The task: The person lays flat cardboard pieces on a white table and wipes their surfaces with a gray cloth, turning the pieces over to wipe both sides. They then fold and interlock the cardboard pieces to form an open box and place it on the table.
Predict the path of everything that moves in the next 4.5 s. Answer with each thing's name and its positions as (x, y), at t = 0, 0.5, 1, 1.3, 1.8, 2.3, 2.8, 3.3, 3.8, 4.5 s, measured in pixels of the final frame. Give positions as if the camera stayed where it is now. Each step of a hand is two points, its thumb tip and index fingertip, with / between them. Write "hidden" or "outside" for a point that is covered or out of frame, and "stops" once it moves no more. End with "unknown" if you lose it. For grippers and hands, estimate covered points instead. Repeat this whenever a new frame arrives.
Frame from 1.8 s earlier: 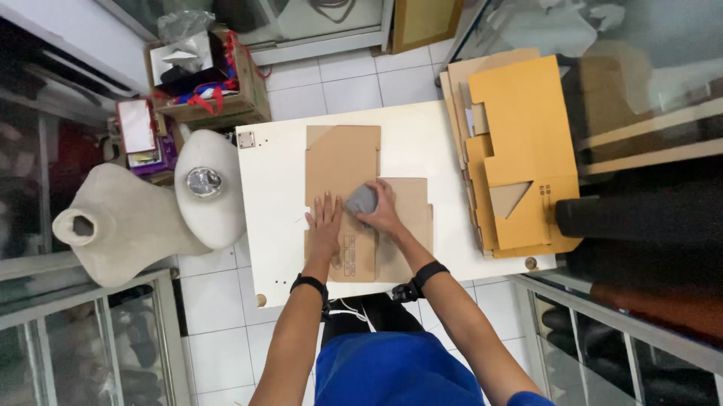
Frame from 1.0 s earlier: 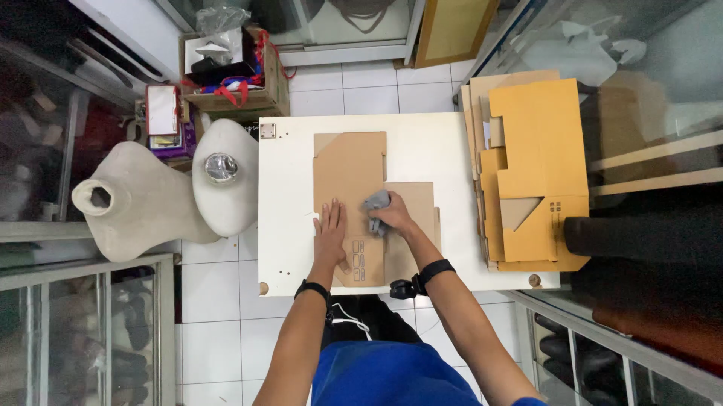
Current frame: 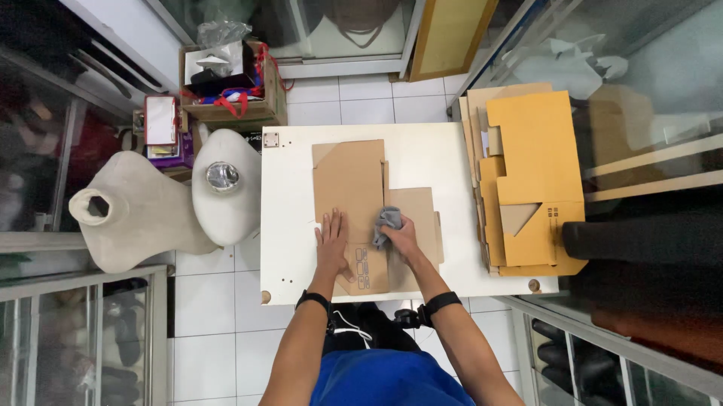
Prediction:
gray cloth: (387, 223) (392, 220) (380, 214) (371, 193) (370, 178) (377, 227) (379, 195) (391, 232) (380, 186) (385, 201)
left hand: (348, 279)/(342, 214) (368, 267)/(342, 212) (371, 263)/(345, 202) (368, 264)/(343, 203) (369, 264)/(344, 203) (370, 263)/(344, 201) (371, 261)/(342, 200) (373, 262)/(347, 199) (372, 259)/(354, 201) (378, 259)/(355, 198)
right hand: (380, 228)/(380, 219) (386, 224)/(404, 205) (379, 225)/(387, 201) (371, 202)/(376, 180) (370, 186)/(378, 163) (380, 242)/(380, 212) (380, 202)/(383, 183) (397, 245)/(391, 223) (389, 199)/(384, 176) (388, 215)/(388, 185)

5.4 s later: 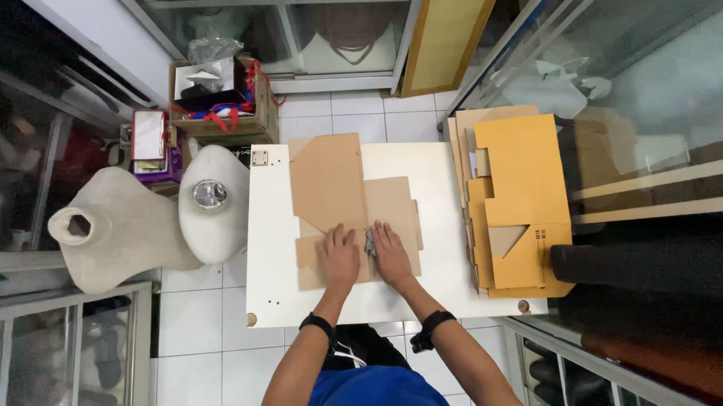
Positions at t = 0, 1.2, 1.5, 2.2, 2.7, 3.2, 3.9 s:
flat brown cardboard box blank: (347, 213) (341, 207) (341, 206) (342, 201) stops
gray cloth: (371, 241) (369, 199) (373, 236) (391, 231) (395, 191) (384, 202) (373, 169)
left hand: (358, 249)/(351, 229) (361, 251)/(331, 214) (361, 249)/(330, 213) (357, 234)/(343, 210) (363, 236)/(344, 207) stops
right hand: (376, 253)/(374, 226) (366, 209)/(376, 184) (378, 251)/(378, 222) (392, 244)/(401, 216) (395, 202)/(402, 175) (388, 216)/(390, 187) (379, 180)/(377, 154)

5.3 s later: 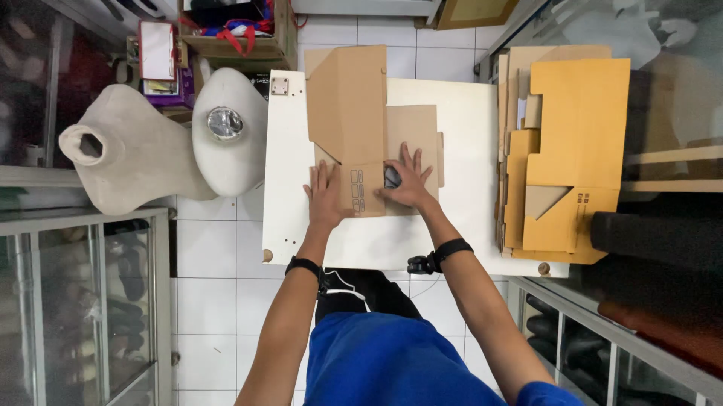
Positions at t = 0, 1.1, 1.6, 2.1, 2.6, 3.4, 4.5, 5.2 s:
gray cloth: (392, 177) (402, 212) (400, 198) (383, 175) (392, 213) (401, 189) (393, 188) (389, 171)
left hand: (358, 219)/(336, 164) (363, 212)/(346, 161) (377, 214)/(366, 166) (377, 215)/(366, 166) (377, 212)/(367, 162) (389, 213)/(365, 162) (381, 191)/(365, 162) (371, 193)/(364, 164)
right hand: (378, 198)/(384, 168) (391, 230)/(407, 198) (404, 196)/(400, 182) (375, 182)/(381, 156) (388, 234)/(395, 188) (407, 198)/(420, 173) (388, 204)/(393, 198) (386, 183)/(395, 157)

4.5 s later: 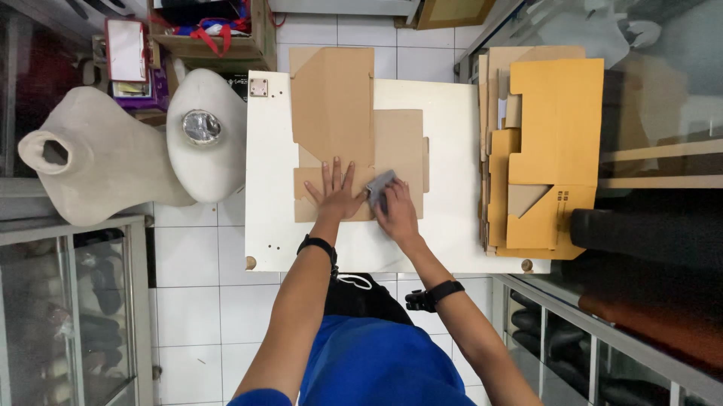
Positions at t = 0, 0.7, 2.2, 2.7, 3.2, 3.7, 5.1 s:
flat brown cardboard box blank: (349, 139) (348, 142) (346, 136) (348, 139) (347, 138) (343, 138) (339, 160)
gray cloth: (380, 188) (375, 172) (382, 159) (359, 170) (360, 123) (355, 132) (376, 168)
left hand: (368, 192)/(350, 163) (358, 194)/(350, 165) (362, 192)/(349, 161) (366, 202)/(350, 164) (370, 212)/(348, 162) (371, 211)/(347, 161) (345, 229)/(333, 194)
right hand: (376, 205)/(381, 199) (373, 183)/(381, 157) (380, 165)/(388, 137) (363, 175)/(368, 150) (363, 128)/(369, 101) (360, 140)/(362, 112) (379, 170)/(378, 150)

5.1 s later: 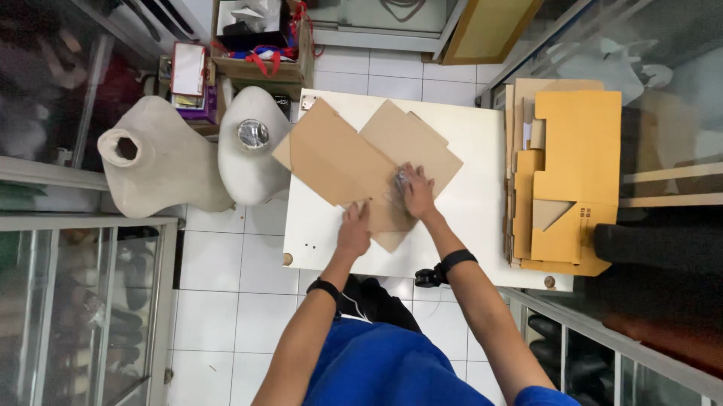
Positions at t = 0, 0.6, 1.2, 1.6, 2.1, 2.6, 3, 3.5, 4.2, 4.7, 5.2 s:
flat brown cardboard box blank: (369, 169) (363, 180) (363, 173) (355, 166) (353, 169) (358, 178) (354, 179) (375, 171) (352, 177) (362, 163) (365, 157)
gray cloth: (402, 179) (353, 207) (403, 227) (407, 161) (352, 178) (422, 231) (422, 233) (415, 274) (415, 274) (420, 244) (434, 253)
left hand: (369, 233)/(362, 199) (345, 210)/(344, 184) (351, 211)/(343, 181) (352, 213)/(343, 181) (352, 218)/(342, 183) (312, 213)/(285, 185) (286, 197)/(275, 183) (333, 188)/(331, 175) (409, 259)/(426, 227) (341, 214)/(327, 184) (326, 189)/(300, 160)
right hand: (405, 181)/(406, 163) (359, 221)/(350, 197) (405, 239)/(404, 213) (408, 168)/(419, 146) (354, 186)/(353, 161) (419, 239)/(425, 216) (413, 240)/(426, 212) (384, 194)/(395, 159) (428, 212)/(441, 189) (429, 230)/(447, 213) (430, 259)/(447, 238)

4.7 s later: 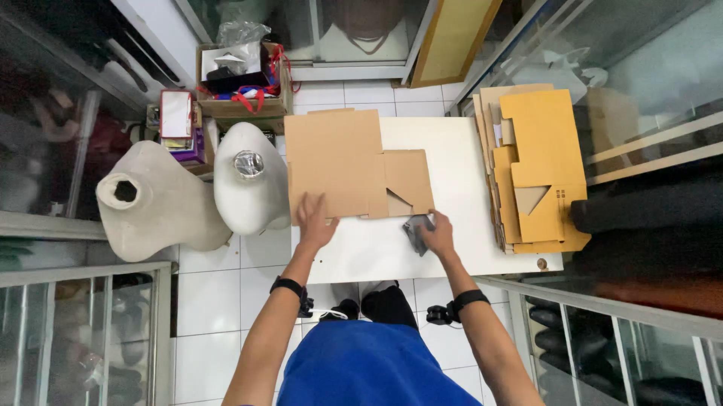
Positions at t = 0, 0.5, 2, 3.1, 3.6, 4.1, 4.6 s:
flat brown cardboard box blank: (352, 169) (353, 165) (383, 173) (390, 174) (388, 173) (374, 179) (373, 172)
gray cloth: (416, 232) (430, 237) (329, 200) (370, 184) (416, 175) (401, 186) (375, 147)
left hand: (339, 219)/(323, 193) (321, 198)/(294, 174) (342, 237)/(327, 187) (349, 235)/(331, 181) (348, 234)/(330, 180) (360, 185)/(350, 163) (359, 215)/(338, 162)
right hand: (420, 225)/(434, 207) (426, 249)/(438, 228) (336, 215)/(331, 189) (372, 205)/(376, 178) (415, 196)/(420, 172) (400, 208)/(408, 184) (376, 168)/(379, 143)

